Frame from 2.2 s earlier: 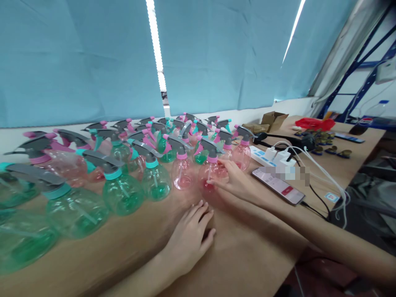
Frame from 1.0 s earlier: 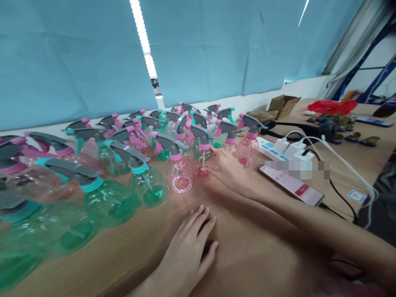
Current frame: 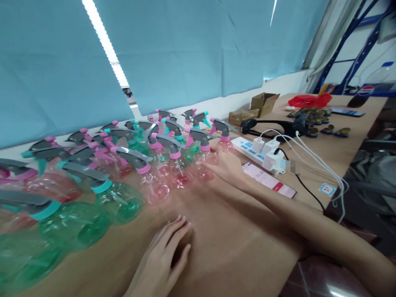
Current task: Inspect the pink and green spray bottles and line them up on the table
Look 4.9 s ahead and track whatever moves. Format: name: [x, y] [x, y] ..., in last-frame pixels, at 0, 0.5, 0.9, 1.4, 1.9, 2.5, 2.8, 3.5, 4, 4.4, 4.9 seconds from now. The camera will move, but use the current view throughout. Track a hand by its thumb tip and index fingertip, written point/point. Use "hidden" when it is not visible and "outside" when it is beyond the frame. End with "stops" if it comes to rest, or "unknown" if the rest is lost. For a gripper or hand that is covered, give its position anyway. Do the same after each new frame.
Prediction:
pink spray bottle with grey head: [205, 160] [224, 184] [222, 188] [223, 191] [214, 190] [199, 205] [199, 206] [205, 207] [201, 208] [205, 209] [207, 208]
left hand: [183, 244]/[190, 227] [187, 243]/[194, 226] [187, 245]/[195, 229] [188, 246]/[196, 230] [188, 252]/[197, 233] [183, 252]/[189, 230] stops
right hand: [199, 162]/[209, 150] [218, 189]/[223, 173] [208, 173]/[212, 170] [207, 169]/[203, 164] [205, 169]/[197, 166] [187, 191]/[191, 187] [189, 190]/[193, 186] [194, 194]/[198, 189] [191, 195]/[184, 187] [193, 197]/[185, 187] [197, 194]/[190, 181]

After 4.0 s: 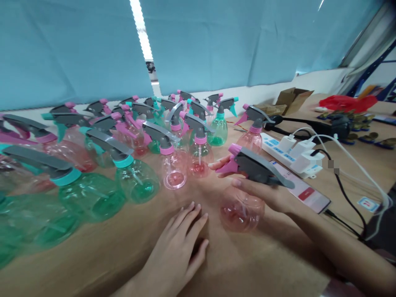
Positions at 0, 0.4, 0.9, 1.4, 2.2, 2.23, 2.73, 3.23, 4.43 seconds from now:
right hand: [227, 181]/[216, 172] [225, 184]/[215, 173] [228, 182]/[218, 168] [232, 182]/[223, 171] [232, 181]/[228, 179] [232, 181]/[229, 180] [235, 181]/[227, 177] [245, 185]/[238, 189] [235, 180]/[232, 179]

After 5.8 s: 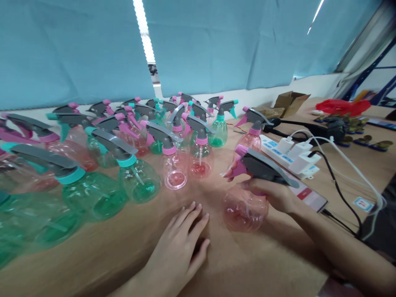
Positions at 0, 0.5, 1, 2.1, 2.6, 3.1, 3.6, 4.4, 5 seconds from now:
right hand: [240, 181]/[237, 184] [239, 181]/[234, 180] [235, 179]/[230, 174] [236, 179]/[233, 177] [237, 181]/[232, 179] [237, 181]/[229, 176] [240, 183]/[235, 180] [237, 183]/[225, 168] [238, 181]/[230, 174]

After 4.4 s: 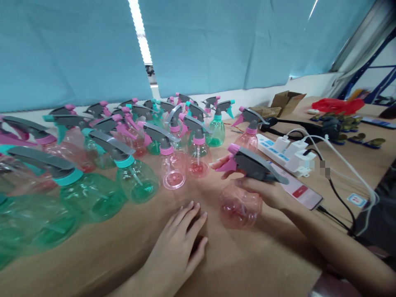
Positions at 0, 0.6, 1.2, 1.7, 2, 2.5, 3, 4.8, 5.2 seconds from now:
pink spray bottle with grey head: [243, 196] [242, 196] [242, 195] [243, 196] [244, 196] [242, 196] [243, 198] hidden [238, 161]
left hand: [201, 237]/[207, 216] [201, 236]/[207, 216] [201, 238]/[207, 215] [201, 238]/[208, 216] [202, 238]/[208, 216] [202, 237]/[207, 216] [195, 197]/[199, 189] [204, 212]/[210, 216] [203, 212]/[209, 217]
right hand: [234, 182]/[221, 167] [234, 180]/[226, 173] [235, 181]/[227, 174] [235, 179]/[230, 176] [239, 183]/[241, 186] [231, 182]/[226, 173] [232, 183]/[220, 168] unknown

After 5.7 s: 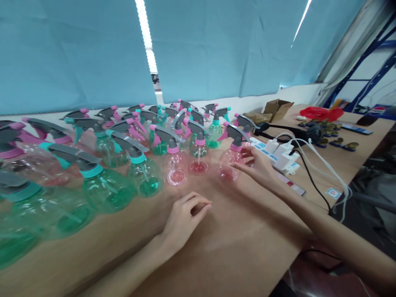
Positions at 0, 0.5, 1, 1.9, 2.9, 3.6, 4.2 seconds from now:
pink spray bottle with grey head: [231, 159] [222, 148] stops
pink spray bottle with grey head: [246, 134] [246, 134] [246, 134] [250, 135] [272, 195] hidden [188, 173]
left hand: [207, 205]/[211, 208] [204, 202]/[210, 208] [205, 201]/[209, 206] [206, 199]/[207, 205] [201, 209]/[206, 212] [192, 223]/[201, 222] [190, 228]/[196, 214]
right hand: [232, 165]/[238, 149] [221, 151]/[227, 142] [232, 149]/[234, 140] [234, 142]/[239, 135] [245, 221]/[239, 180] [212, 183]/[216, 188] [196, 173]/[210, 183]

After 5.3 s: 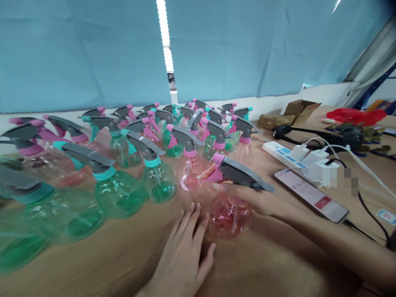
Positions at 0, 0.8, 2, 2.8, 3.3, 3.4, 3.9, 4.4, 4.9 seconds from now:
pink spray bottle with grey head: [231, 205] [222, 201] [224, 200] stops
right hand: [213, 187]/[212, 190] [204, 184]/[196, 181] [208, 180]/[210, 183] [207, 186]/[211, 185] [207, 186]/[211, 185] [208, 186]/[211, 184] [207, 184]/[208, 184] [208, 178]/[215, 182] [207, 176]/[228, 181]

